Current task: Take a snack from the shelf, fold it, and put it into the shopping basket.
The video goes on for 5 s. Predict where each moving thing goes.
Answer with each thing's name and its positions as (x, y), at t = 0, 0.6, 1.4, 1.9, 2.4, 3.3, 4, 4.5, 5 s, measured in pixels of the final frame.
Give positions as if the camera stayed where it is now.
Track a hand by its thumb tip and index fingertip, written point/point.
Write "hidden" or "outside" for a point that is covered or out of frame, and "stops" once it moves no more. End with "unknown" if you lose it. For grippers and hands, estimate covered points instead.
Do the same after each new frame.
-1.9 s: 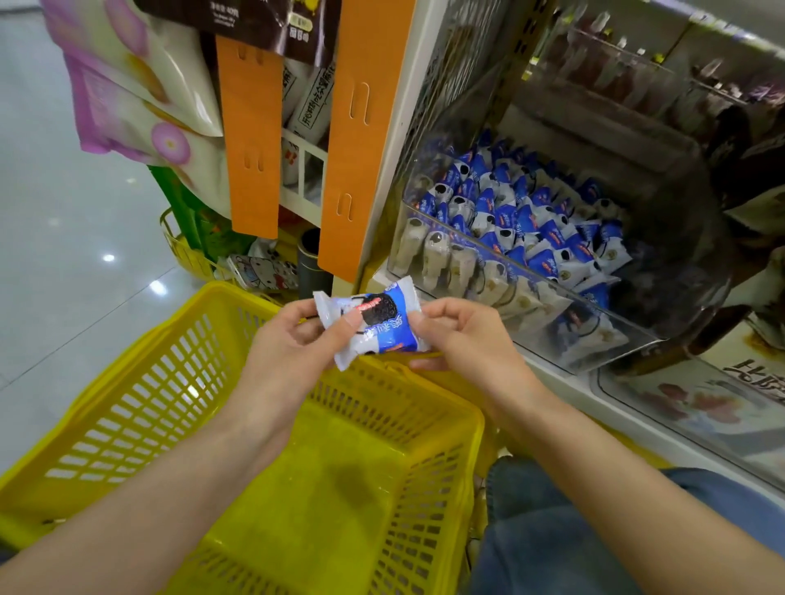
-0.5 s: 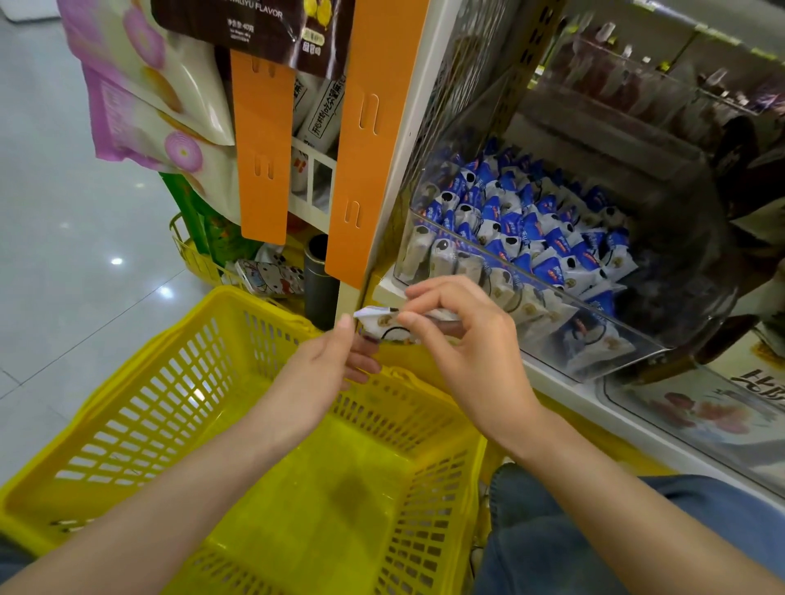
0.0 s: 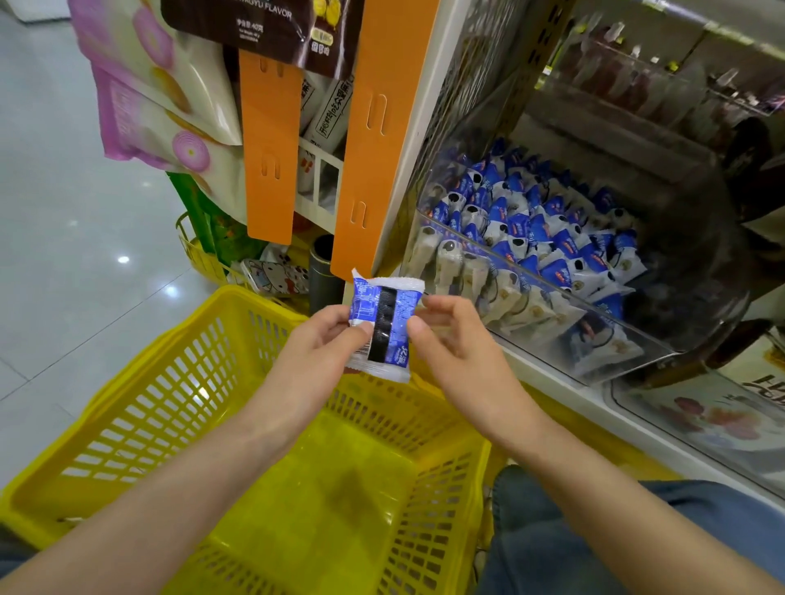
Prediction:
blue and white Oreo snack packet: (384, 325) (392, 359) (388, 355) (378, 362) (390, 350) (403, 342) (517, 298) (494, 254) (482, 255)
left hand: (370, 319)/(384, 309) (399, 355)/(393, 325) (404, 361)/(383, 344) (362, 333)/(366, 325) (374, 352)/(371, 334) (428, 333)/(426, 303) (518, 312)/(521, 278) (505, 262)/(501, 230) (486, 255)/(479, 229)
right hand: (404, 318)/(407, 305) (400, 330)/(395, 340) (396, 337)/(394, 344) (362, 361)/(368, 329) (393, 344)/(387, 317) (403, 330)/(419, 284) (571, 263)/(549, 256) (600, 286)/(616, 294) (634, 265)/(610, 248)

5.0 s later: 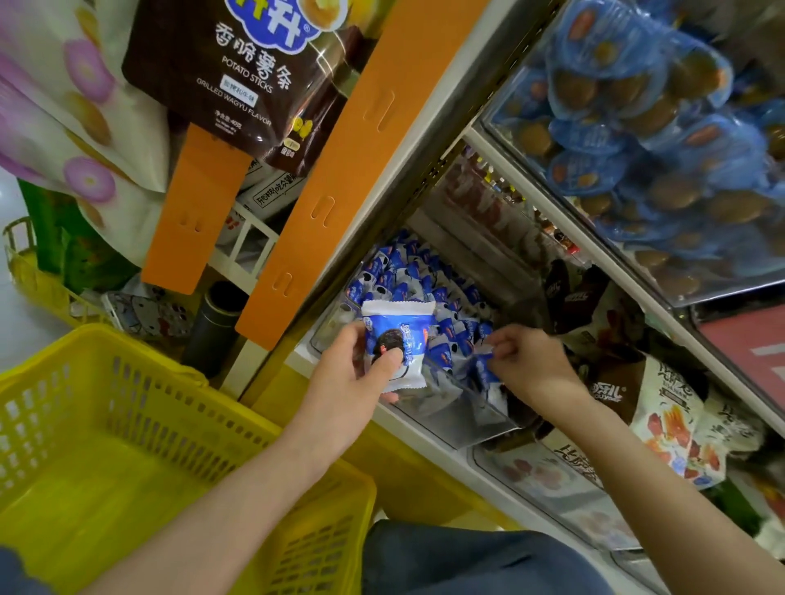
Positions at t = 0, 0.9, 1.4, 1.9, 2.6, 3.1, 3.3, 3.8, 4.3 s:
blue and white Oreo snack packet: (396, 343) (404, 411) (392, 391) (394, 395) (367, 412) (328, 432) (325, 449) (318, 451) (314, 494)
blue and white Oreo snack packet: (489, 374) (447, 360) (484, 379) (464, 374) hidden hidden hidden hidden hidden
left hand: (401, 346)/(395, 321) (432, 408)/(428, 382) (417, 383)/(411, 349) (418, 388)/(409, 351) (370, 398)/(375, 367) (310, 405)/(310, 405) (313, 430)/(301, 434) (307, 433)/(314, 413) (314, 462)/(304, 463)
right hand: (495, 356)/(480, 341) (461, 342)/(453, 350) (476, 357)/(490, 367) (453, 354)/(474, 376) (371, 370)/(379, 338) (327, 387)/(324, 402) (328, 398)/(331, 425) (328, 405)/(321, 411) (330, 440)/(326, 449)

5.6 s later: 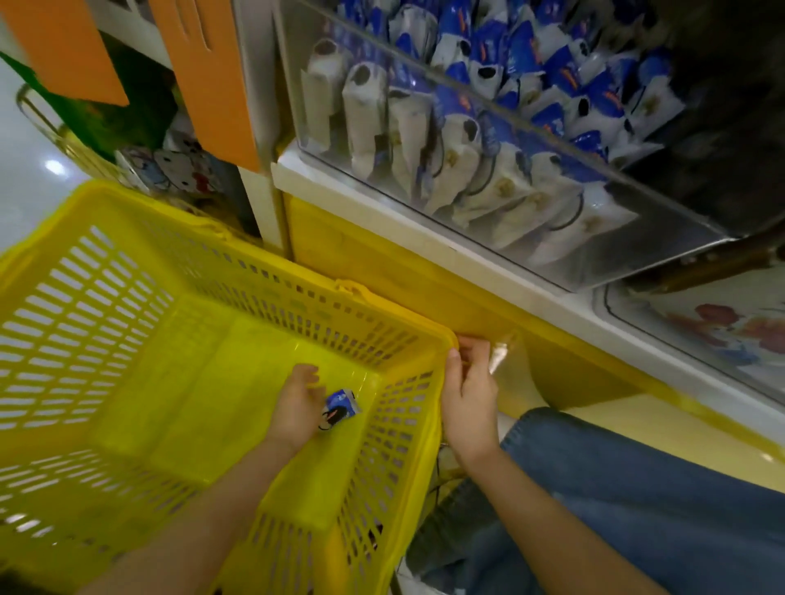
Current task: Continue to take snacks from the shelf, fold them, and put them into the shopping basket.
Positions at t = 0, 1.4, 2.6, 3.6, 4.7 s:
blue and white Oreo snack packet: (336, 409) (318, 412) stops
blue and white Oreo snack packet: hidden hidden (211, 288) (236, 259) (195, 323)
left hand: (316, 391)/(312, 373) (375, 85)/(394, 63) (227, 231)/(238, 224) (248, 286)/(229, 245) (189, 233)/(195, 255)
right hand: (452, 348)/(449, 347) outside (241, 240)/(220, 238) (277, 211)/(268, 215) (199, 268)/(205, 269)

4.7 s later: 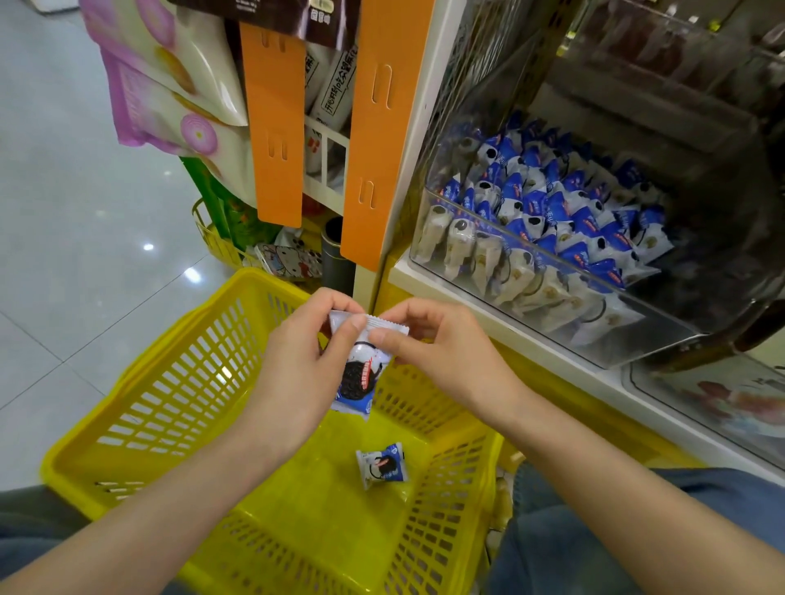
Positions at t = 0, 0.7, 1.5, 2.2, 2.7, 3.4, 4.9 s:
blue and white Oreo snack packet: (361, 363) (387, 314) (388, 331) (388, 337) (387, 343) (364, 341) (411, 234)
left hand: (366, 310)/(371, 323) (349, 295)/(388, 332) (381, 327)/(378, 294) (387, 345)/(394, 298) (371, 329)/(385, 303) (374, 347)/(386, 321) (413, 242)/(407, 228)
right hand: (367, 330)/(367, 331) (404, 306)/(401, 302) (399, 307)/(394, 308) (402, 320)/(410, 320) (368, 342)/(383, 315) (349, 369)/(395, 273) (478, 164)/(494, 175)

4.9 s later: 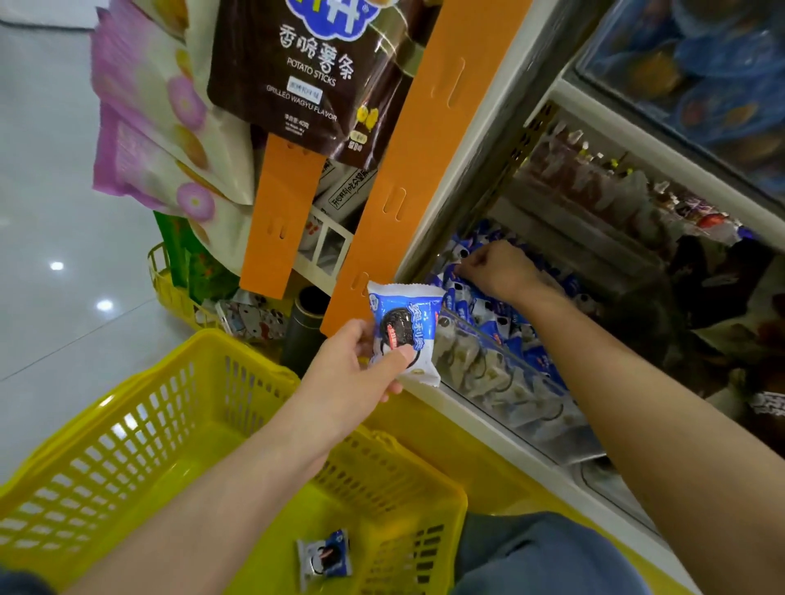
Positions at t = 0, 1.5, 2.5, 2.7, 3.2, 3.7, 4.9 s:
blue and white Oreo snack packet: (405, 331) (402, 391) (388, 356) (387, 372) (349, 414) (333, 425) (338, 455)
blue and white Oreo snack packet: (461, 275) (508, 241) (460, 263) hidden hidden hidden hidden
left hand: (408, 340)/(401, 324) (420, 390)/(409, 363) (401, 341)/(388, 320) (395, 354)/(387, 340) (357, 383)/(357, 378) (329, 368)/(337, 383) (341, 404)/(341, 426)
right hand: (455, 263)/(466, 272) (521, 237)/(516, 258) (456, 251)/(462, 266) (441, 261)/(437, 265) (362, 377)/(358, 379) (342, 379)/(339, 385) (344, 408)/(342, 414)

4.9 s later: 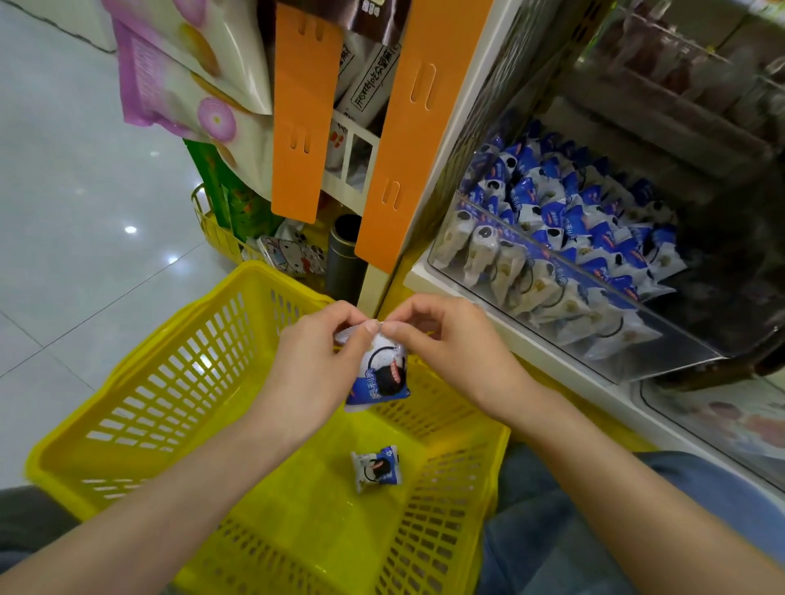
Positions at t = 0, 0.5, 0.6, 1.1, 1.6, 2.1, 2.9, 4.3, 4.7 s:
blue and white Oreo snack packet: (375, 367) (393, 311) (389, 301) (366, 304) (380, 338) (379, 340) (383, 338) (435, 297) (450, 264)
left hand: (376, 319)/(377, 340) (350, 283)/(360, 321) (344, 282)/(378, 340) (353, 301)/(369, 291) (392, 335)/(376, 303) (373, 327)/(381, 300) (370, 311)/(374, 309) (453, 321)/(451, 287) (461, 273)/(458, 244)
right hand: (379, 322)/(378, 329) (412, 288)/(412, 289) (410, 291)/(410, 290) (392, 309)/(394, 298) (392, 318)/(388, 322) (374, 334)/(389, 329) (364, 343)/(373, 310) (474, 275)/(464, 286) (549, 167)/(542, 166)

